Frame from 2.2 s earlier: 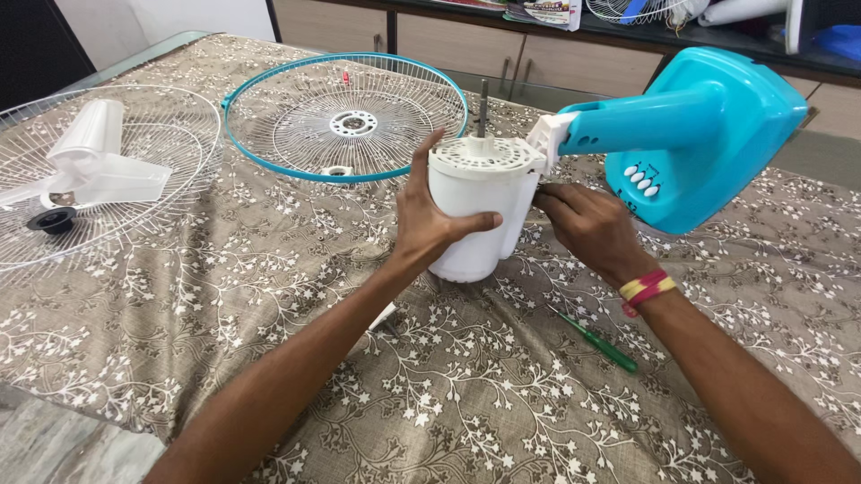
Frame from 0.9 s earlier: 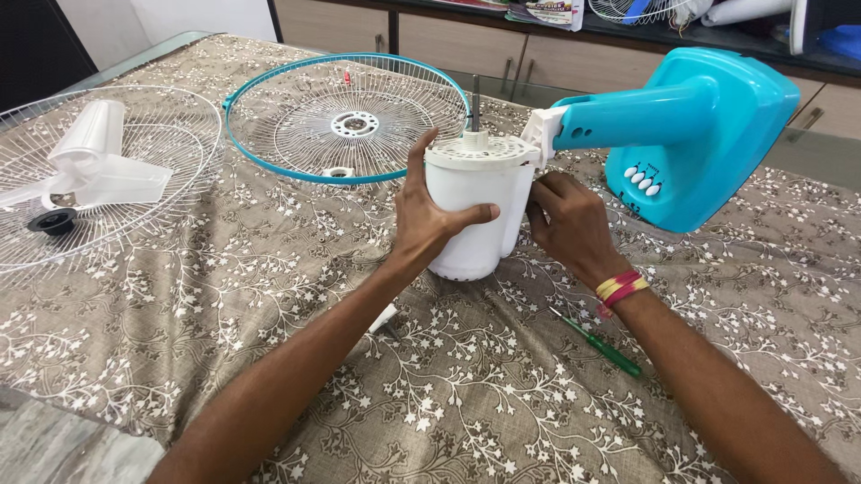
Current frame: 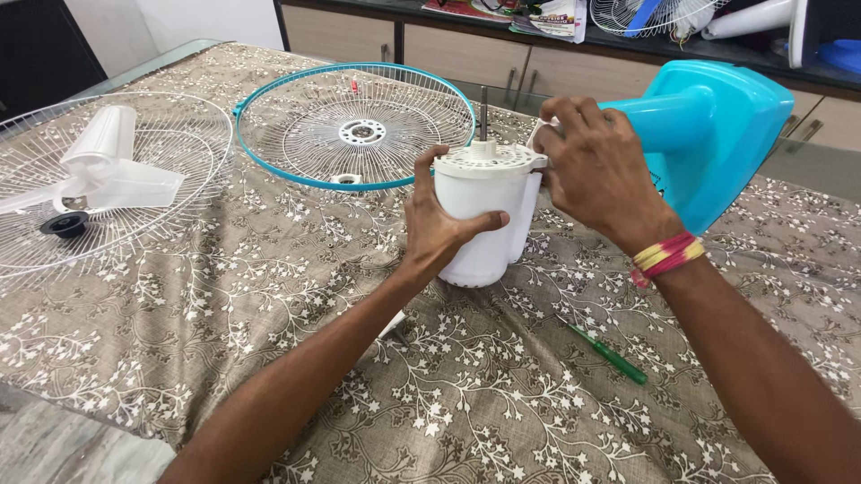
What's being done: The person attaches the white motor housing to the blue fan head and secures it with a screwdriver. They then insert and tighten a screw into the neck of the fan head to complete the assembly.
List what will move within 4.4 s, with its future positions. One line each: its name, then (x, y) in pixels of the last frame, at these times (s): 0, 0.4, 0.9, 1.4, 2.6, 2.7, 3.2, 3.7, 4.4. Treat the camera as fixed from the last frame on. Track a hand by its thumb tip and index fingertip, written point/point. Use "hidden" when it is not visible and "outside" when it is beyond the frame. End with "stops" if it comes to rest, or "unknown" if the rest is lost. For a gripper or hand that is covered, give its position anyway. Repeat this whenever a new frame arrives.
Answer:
turquoise table fan body with white motor housing: (622, 125) (626, 123) (623, 119) (610, 112) (628, 131) (624, 126) (605, 133) stops
left hand: (503, 218)/(446, 149) (500, 218)/(446, 151) (500, 217)/(442, 150) (498, 209)/(438, 151) (518, 163)/(515, 145) (517, 160)/(514, 154) (529, 154)/(510, 147) stops
right hand: (552, 167)/(543, 146) (557, 168)/(545, 136) (556, 165)/(547, 149) (547, 153)/(542, 137) (539, 186)/(536, 128) (541, 184)/(546, 130) (550, 178)/(551, 180) (545, 181)/(538, 183) (551, 224)/(541, 211)

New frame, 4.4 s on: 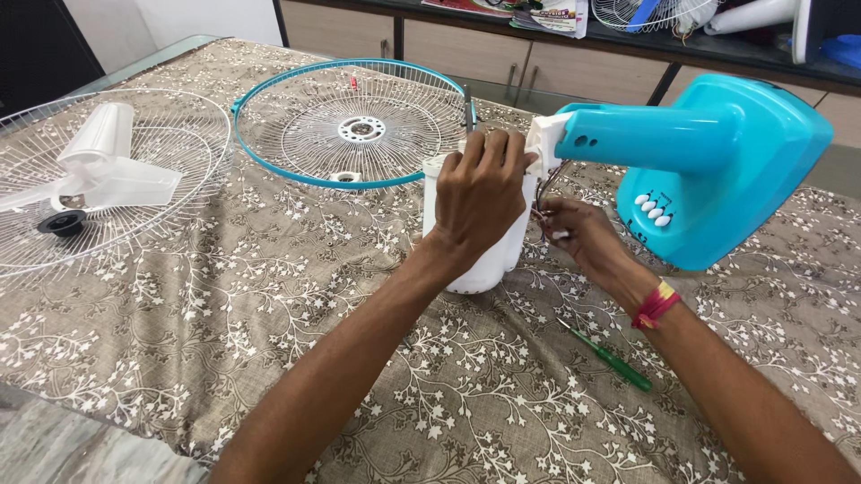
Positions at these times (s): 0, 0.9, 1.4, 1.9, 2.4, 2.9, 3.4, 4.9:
turquoise table fan body with white motor housing: (605, 136) (632, 156) (632, 171) (629, 189) (634, 183) (635, 187) (632, 199) (619, 198)
left hand: (531, 154)/(513, 148) (529, 223)/(515, 178) (500, 248)/(437, 148) (499, 269)/(458, 164) (490, 261)/(449, 160) (482, 247)/(445, 155) (472, 254)/(417, 146) (401, 198)/(426, 172)
right hand: (551, 223)/(541, 209) (527, 236)/(525, 173) (535, 253)/(528, 200) (581, 247)/(616, 186) (598, 194)/(542, 157) (600, 204)/(532, 149) (577, 204)/(505, 160) (504, 255)/(499, 158)

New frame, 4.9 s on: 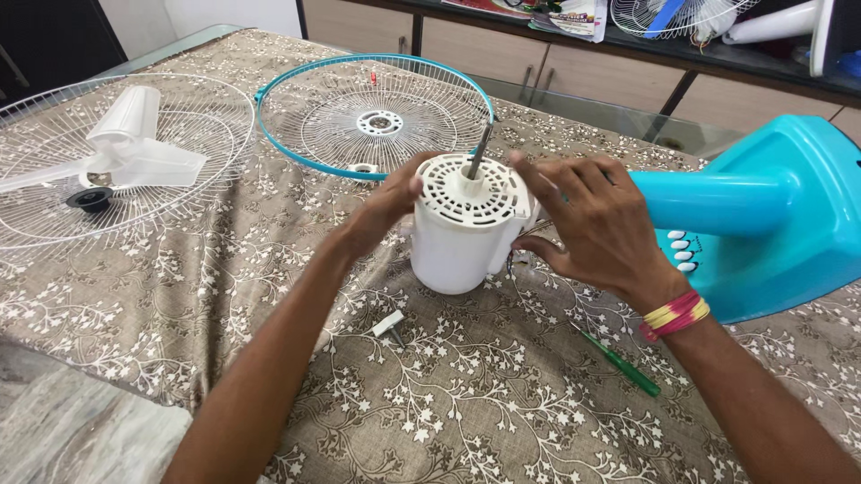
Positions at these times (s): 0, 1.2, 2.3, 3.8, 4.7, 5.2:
turquoise table fan body with white motor housing: (632, 198) (627, 205) (610, 201) (613, 197) (596, 196) (595, 188)
left hand: (417, 188)/(441, 164) (478, 154)/(475, 171) (510, 185)/(510, 196) (448, 160)/(465, 173) (420, 213)/(427, 174) (442, 251)/(434, 170)
right hand: (515, 249)/(515, 152) (504, 261)/(524, 187) (523, 241)/(543, 155) (499, 260)/(505, 194) (485, 256)/(502, 188) (484, 249)/(478, 217)

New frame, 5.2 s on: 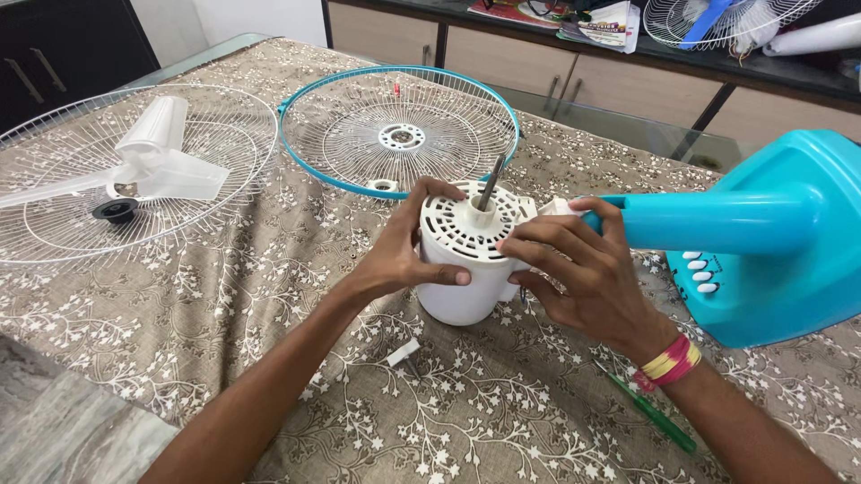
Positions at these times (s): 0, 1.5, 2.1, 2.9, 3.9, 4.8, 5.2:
turquoise table fan body with white motor housing: (632, 222) (633, 271) (619, 269) (622, 286) (620, 282) (583, 116) (497, 78)
green screwdriver: (651, 410) (651, 410) (651, 410) (651, 410) hidden (807, 109) (574, 83)
left hand: (466, 284)/(458, 197) (451, 324)/(496, 233) (438, 212)/(431, 202) (464, 201)/(462, 169) (526, 323)/(537, 261) (513, 231)/(512, 204) (479, 148)/(475, 161)
right hand: (510, 281)/(504, 250) (623, 316)/(601, 252) (528, 279)/(532, 251) (631, 279)/(641, 269) (658, 315)/(675, 264) (672, 105)/(755, 12) (516, 125)/(521, 9)

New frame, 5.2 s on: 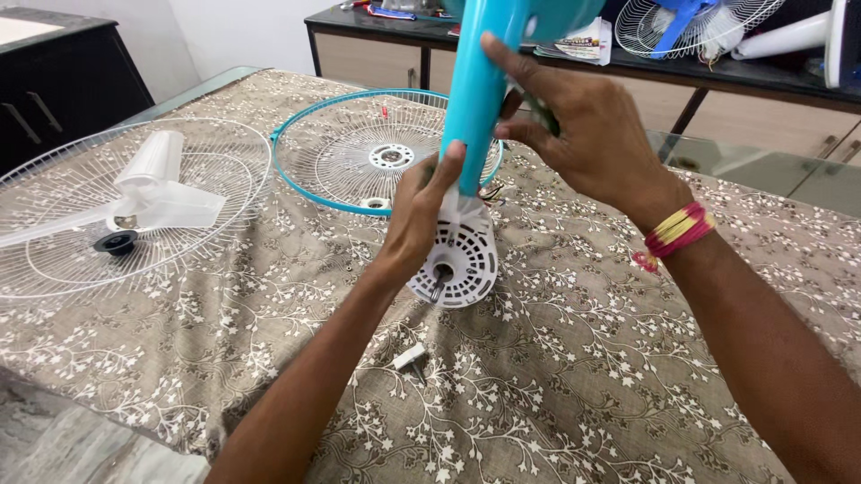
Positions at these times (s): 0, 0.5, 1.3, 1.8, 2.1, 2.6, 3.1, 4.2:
turquoise table fan body with white motor housing: (475, 101) (455, 101) (446, 107) (451, 109) (457, 113) (470, 115) (488, 124) (595, 162)
green screwdriver: (535, 105) (511, 192) (499, 198) (500, 196) (512, 201) (513, 199) (537, 207) (615, 269)
left hand: (462, 164)/(461, 176) (402, 141)/(448, 163) (396, 142)/(446, 156) (403, 145)/(448, 160) (415, 150)/(459, 174) (425, 155)/(472, 186) (446, 162)/(478, 196) (561, 201)/(538, 199)
right hand: (494, 141)/(491, 42) (501, 205)/(489, 194) (484, 211)/(481, 188) (493, 207)/(482, 184) (508, 201)/(500, 201) (517, 208)/(502, 193) (529, 211)/(527, 211) (584, 276)/(588, 262)

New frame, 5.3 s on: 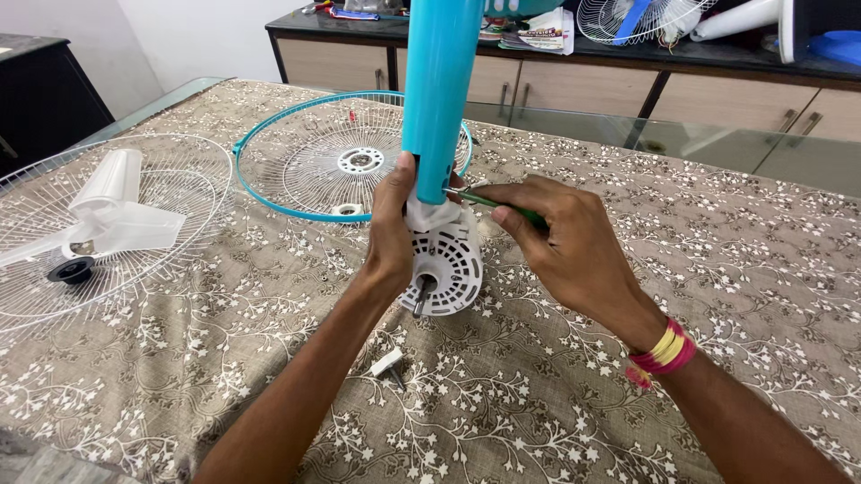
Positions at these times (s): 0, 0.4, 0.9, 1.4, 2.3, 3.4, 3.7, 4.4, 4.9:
turquoise table fan body with white motor housing: (436, 114) (427, 114) (440, 116) (441, 116) (451, 118) (462, 122) (466, 120) (477, 127) (481, 128)
green screwdriver: (509, 208) (502, 207) (512, 204) (515, 206) (534, 197) (549, 200) (542, 205) (539, 212) (557, 204)
left hand: (399, 159)/(450, 177) (393, 156)/(447, 176) (404, 163)/(452, 183) (413, 167)/(453, 190) (429, 173)/(455, 183) (443, 182)/(452, 171) (448, 183)/(461, 177) (460, 189)/(469, 181) (469, 192)/(474, 183)
right hand: (492, 212)/(476, 196) (493, 208)/(480, 198) (504, 206)/(490, 199) (499, 212)/(499, 196) (516, 198)/(513, 195) (517, 207)/(525, 199) (540, 186)/(529, 198) (532, 196)/(534, 219) (527, 208)/(535, 194)

